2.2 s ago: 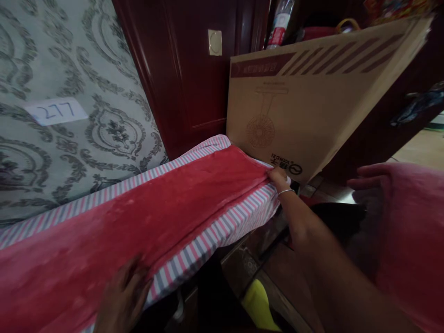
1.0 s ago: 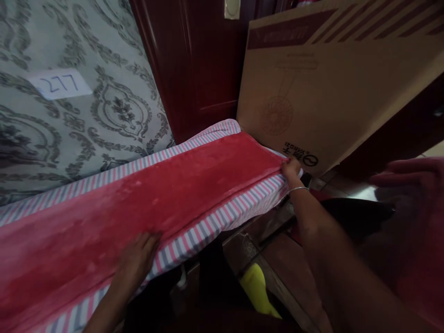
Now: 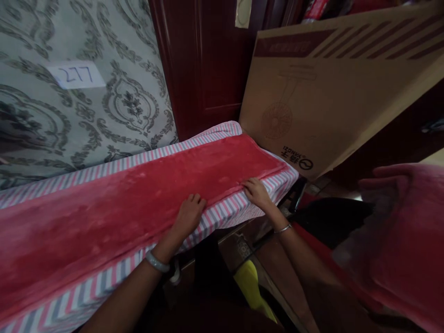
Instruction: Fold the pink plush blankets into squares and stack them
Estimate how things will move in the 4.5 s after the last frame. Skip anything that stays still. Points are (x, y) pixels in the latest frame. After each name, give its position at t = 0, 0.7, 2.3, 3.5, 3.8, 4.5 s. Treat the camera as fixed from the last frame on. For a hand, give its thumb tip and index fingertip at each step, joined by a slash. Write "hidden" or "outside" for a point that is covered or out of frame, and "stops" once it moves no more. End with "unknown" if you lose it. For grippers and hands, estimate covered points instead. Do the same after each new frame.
pink plush blanket folded into a long strip: (128, 203) (141, 194) (153, 186) (151, 190) (151, 192) (149, 199)
left hand: (200, 207)/(203, 206) (204, 199)/(207, 186) (195, 174)/(195, 165) stops
right hand: (243, 187)/(238, 185) (251, 165)/(252, 162) (235, 136)/(235, 138) (243, 138)/(243, 141) (244, 141)/(245, 143) (253, 147)/(256, 149)

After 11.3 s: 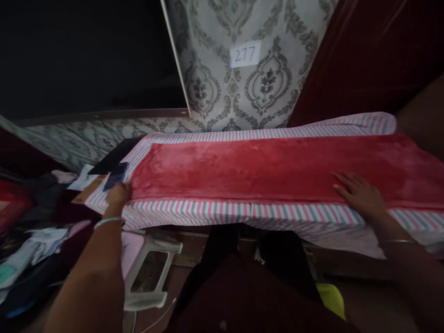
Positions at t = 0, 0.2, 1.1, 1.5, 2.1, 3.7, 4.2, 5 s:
pink plush blanket folded into a long strip: (255, 170) (252, 169) (233, 166) stops
right hand: (335, 184)/(334, 173) (335, 183)/(334, 173) (287, 176)/(286, 164) (366, 177)/(371, 169) (362, 170)/(365, 161) (420, 166)/(428, 162) (419, 166)/(425, 161) (369, 144)/(368, 139)

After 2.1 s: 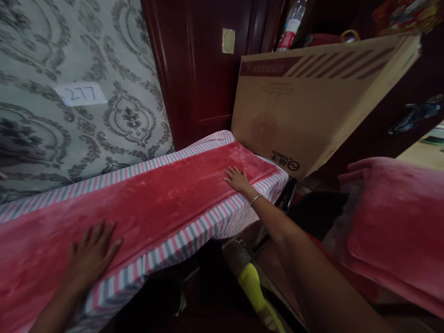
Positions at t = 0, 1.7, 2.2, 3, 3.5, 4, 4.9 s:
right hand: (225, 178)/(226, 170) (248, 163)/(251, 159) (248, 164)/(250, 160) (225, 158)/(225, 154) (241, 154)/(241, 152) (211, 157)/(208, 153) (215, 152)/(216, 150)

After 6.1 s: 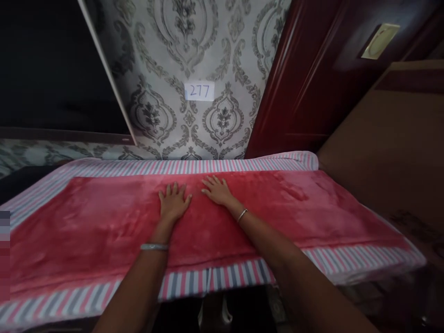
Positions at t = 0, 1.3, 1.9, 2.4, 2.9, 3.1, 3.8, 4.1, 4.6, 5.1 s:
left hand: (190, 195)/(184, 186) (205, 198)/(203, 186) (215, 210)/(216, 196) (217, 214)/(216, 199) (215, 215)/(215, 201) (215, 209)/(211, 195) (86, 230)/(78, 218) (64, 246)/(66, 230) (21, 265)/(5, 268) (37, 262)/(29, 251)
right hand: (202, 190)/(203, 180) (229, 209)/(227, 194) (311, 207)/(310, 198) (278, 207)/(276, 197) (220, 209)/(217, 197) stops

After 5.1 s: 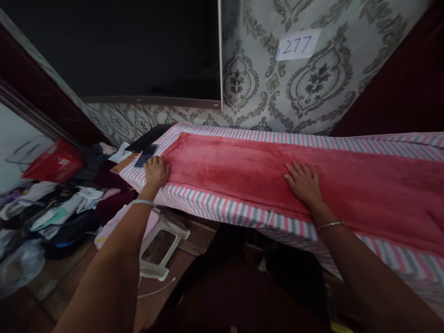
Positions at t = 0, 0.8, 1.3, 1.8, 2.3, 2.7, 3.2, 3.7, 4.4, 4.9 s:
left hand: (171, 166)/(167, 160) (200, 183)/(205, 182) (221, 179)/(222, 174) (253, 190)/(252, 175) (251, 190)/(251, 176) (255, 175)/(253, 167) (203, 158)/(199, 150) (260, 154)/(260, 145) (224, 144)/(224, 138) (191, 140)/(187, 136)
right hand: (285, 174)/(285, 164) (299, 205)/(290, 199) (297, 190)/(291, 185) (279, 191)/(279, 179) (283, 168)/(283, 158) (277, 167)/(278, 159) (276, 168)/(277, 160) (294, 156)/(297, 148) (293, 162)/(295, 156) unknown

